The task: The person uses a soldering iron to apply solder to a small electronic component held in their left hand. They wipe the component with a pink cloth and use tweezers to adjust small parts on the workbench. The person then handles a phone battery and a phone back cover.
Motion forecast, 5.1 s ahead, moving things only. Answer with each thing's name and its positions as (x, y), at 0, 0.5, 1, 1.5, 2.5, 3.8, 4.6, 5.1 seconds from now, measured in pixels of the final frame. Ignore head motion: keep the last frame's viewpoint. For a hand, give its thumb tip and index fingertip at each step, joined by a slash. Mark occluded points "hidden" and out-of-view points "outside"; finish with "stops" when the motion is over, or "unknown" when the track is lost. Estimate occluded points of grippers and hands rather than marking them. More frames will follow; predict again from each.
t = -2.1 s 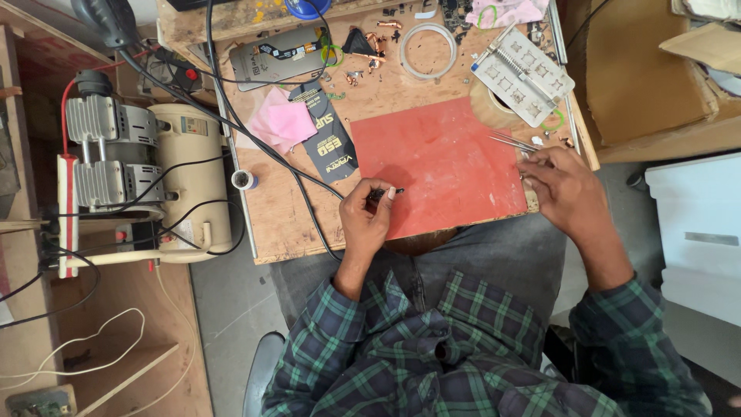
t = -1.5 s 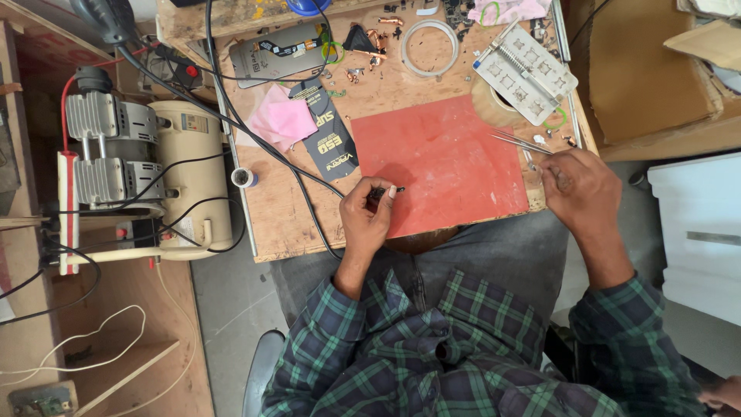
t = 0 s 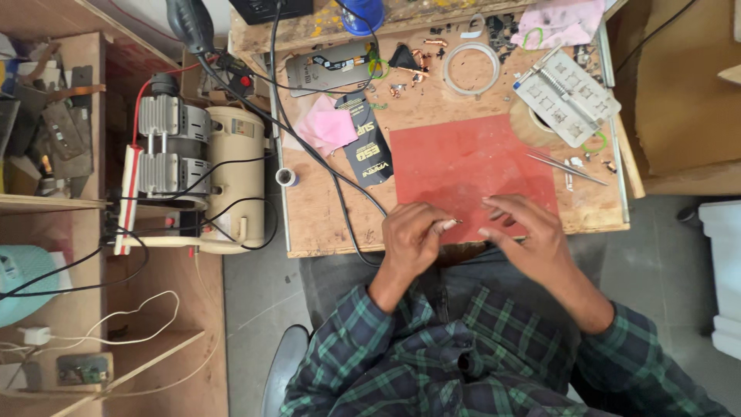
small black circuit board: (453, 221) (469, 202) (487, 180) (461, 186) hidden (454, 134) (470, 139) (473, 135)
blue phone back cover: hidden hidden outside outside (335, 180) (404, 94) (403, 70) (403, 70)
left hand: (448, 219)/(447, 219) (477, 368)/(496, 372) (269, 235)/(308, 171) (225, 294)/(220, 257) (341, 187)/(342, 193) outside outside outside
right hand: (486, 230)/(489, 203) (506, 403)/(505, 379) (505, 185)/(506, 190) (478, 185)/(486, 189) (394, 216)/(401, 144) (442, 152)/(422, 118) (468, 134)/(461, 111) (457, 125)/(452, 100)

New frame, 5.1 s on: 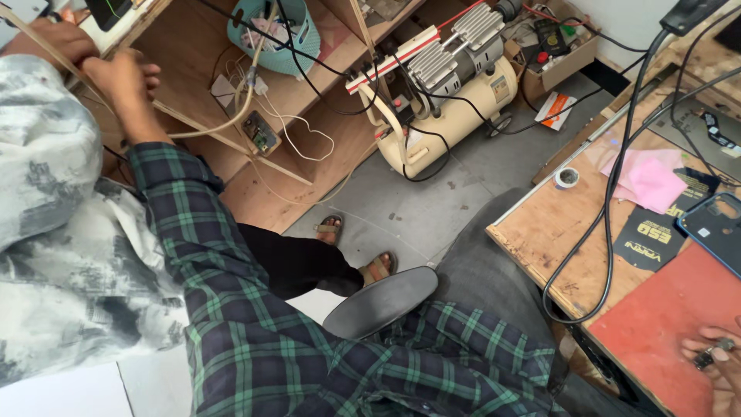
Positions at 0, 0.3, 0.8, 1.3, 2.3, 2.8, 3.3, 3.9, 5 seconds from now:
small black circuit board: (711, 353) (709, 351) (705, 345) (703, 341) (694, 346) (689, 346) (642, 321) hidden outside
opened phone with white battery: hidden hidden hidden hidden outside outside (409, 184) (641, 370) (736, 404)
orange and white Mercury packet: hidden hidden hidden hidden (13, 19) (13, 19) (440, 203) (682, 383) (738, 399)
left hand: (132, 12)/(107, 14) (153, 27)/(85, 20) outside outside (17, 80)/(43, 11) (198, 208)/(199, 192) (358, 215)/(414, 242) outside outside
right hand: (712, 331)/(733, 308) (711, 333)/(727, 314) (707, 330)/(718, 315) (706, 332)/(713, 314) (698, 338)/(705, 321) (693, 350)/(702, 334) (619, 313)/(613, 291) (730, 409)/(711, 351) outside

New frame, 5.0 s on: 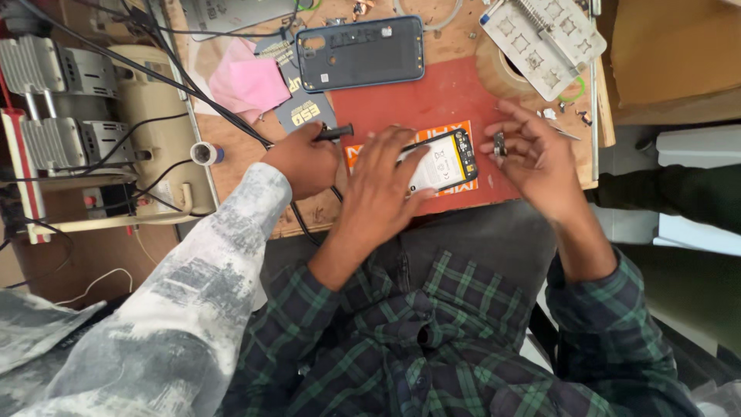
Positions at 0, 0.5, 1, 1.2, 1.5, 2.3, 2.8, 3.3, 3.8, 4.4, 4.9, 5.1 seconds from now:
small black circuit board: (500, 146) (488, 154) (494, 161) (494, 161) (504, 166) (486, 157) (487, 161) (462, 149) stops
left hand: (430, 193)/(426, 145) (448, 201)/(455, 151) (448, 199)/(452, 154) (447, 200)/(451, 155) (446, 200)/(451, 153) (456, 148)/(450, 148) (459, 144)/(456, 143) (447, 134)/(448, 131) (446, 135)/(450, 129) (445, 135)/(448, 131) (450, 188)/(446, 133) (450, 193)/(440, 133)
right hand: (499, 160)/(499, 102) (494, 158)/(500, 112) (533, 153)/(517, 139) (510, 170)/(504, 140) (504, 166)/(516, 156) (493, 166)/(497, 154) (485, 169)/(491, 153) (469, 176)/(474, 163) (474, 181)/(469, 166) (466, 181)/(466, 165) (468, 174)/(471, 162) (469, 176)/(468, 162)

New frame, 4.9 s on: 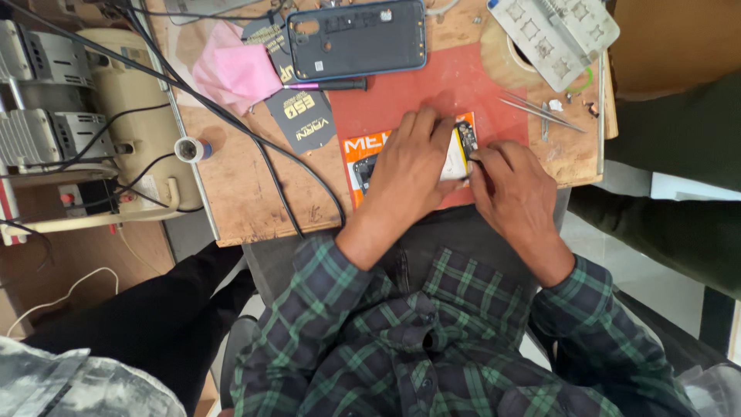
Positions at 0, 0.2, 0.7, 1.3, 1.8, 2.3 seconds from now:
small black circuit board: (468, 139) (468, 136) (484, 147) (448, 232) (445, 242) (437, 242)
opened phone with white battery: (417, 160) (417, 158) (430, 170) (437, 276) (437, 287) (433, 288)
left hand: (454, 181)/(452, 122) (453, 186)/(446, 122) (467, 189)/(466, 128) (431, 252)/(444, 212) (435, 258)/(446, 215) (432, 259)/(442, 219)
right hand: (473, 166)/(477, 153) (474, 167)/(474, 153) (487, 162)/(490, 136) (465, 237)/(458, 215) (456, 241)/(452, 225) (450, 249)/(451, 234)

